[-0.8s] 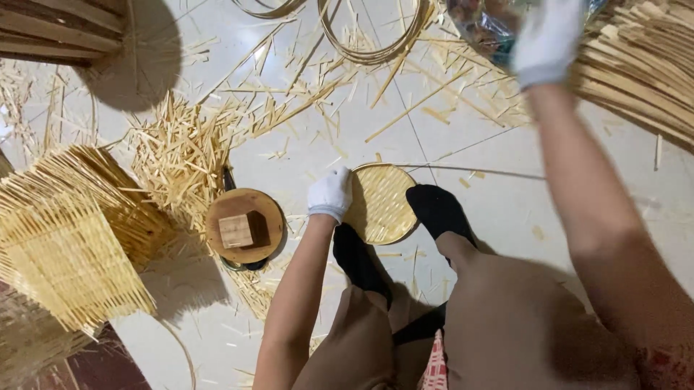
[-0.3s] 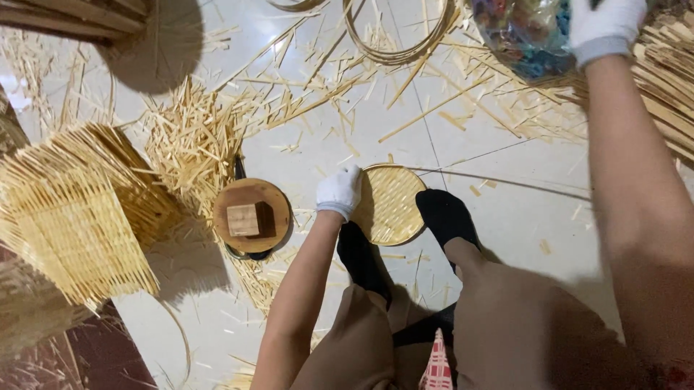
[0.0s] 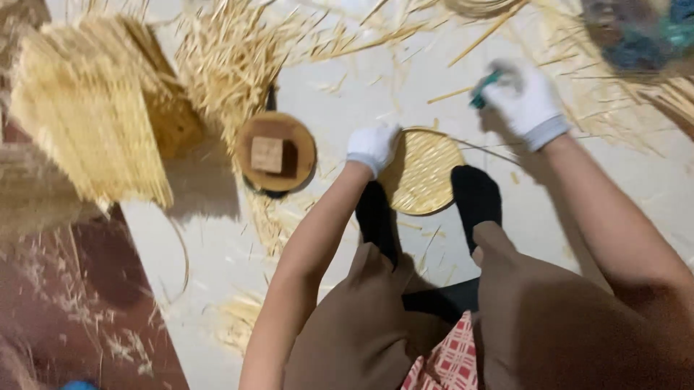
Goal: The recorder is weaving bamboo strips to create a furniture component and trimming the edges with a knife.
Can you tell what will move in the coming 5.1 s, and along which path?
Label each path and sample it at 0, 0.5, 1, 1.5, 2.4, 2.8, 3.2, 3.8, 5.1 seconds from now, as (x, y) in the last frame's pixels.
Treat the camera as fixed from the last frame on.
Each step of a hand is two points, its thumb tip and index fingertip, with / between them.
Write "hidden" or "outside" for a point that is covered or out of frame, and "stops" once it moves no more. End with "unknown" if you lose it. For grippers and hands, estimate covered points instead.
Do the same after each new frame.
round woven bamboo tray: (422, 171) (416, 171) (437, 138) (433, 150) (417, 174) (417, 173) (421, 160) stops
small green clip: (484, 89) (413, 127) (394, 213) stops
long thin bamboo rim strip: (477, 147) (455, 119) (432, 90) (409, 109) (403, 135) (402, 134) (415, 109) (410, 121) (405, 119)
left hand: (396, 138)/(394, 134) (391, 138)/(392, 133) (388, 141)/(383, 143) (398, 138)/(394, 132) (385, 161)/(377, 164) (389, 145)/(391, 137) (381, 154)/(377, 150) (375, 164)/(387, 124) (383, 156)/(389, 122)
right hand: (492, 88)/(496, 66) (413, 132)/(408, 120) (441, 93)/(427, 88) (411, 110)/(416, 102) (411, 142)/(411, 130) (408, 139)/(409, 130) (419, 114)/(429, 105) (431, 128)/(432, 120) (429, 120)/(426, 113)

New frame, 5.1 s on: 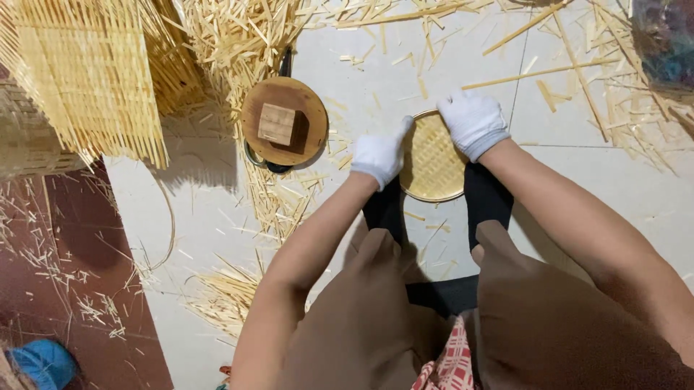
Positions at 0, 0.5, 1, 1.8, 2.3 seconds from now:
small green clip: (401, 207) (401, 207) (401, 207) (401, 207) (430, 119)
left hand: (397, 147)/(408, 112) (396, 133)/(405, 117) (384, 150)/(411, 115) (399, 132)/(404, 117) (406, 129)/(407, 120)
right hand: (452, 116)/(449, 108) (449, 110)/(453, 105) (432, 124)/(438, 119) (435, 139)/(450, 117) (421, 130)/(430, 109)

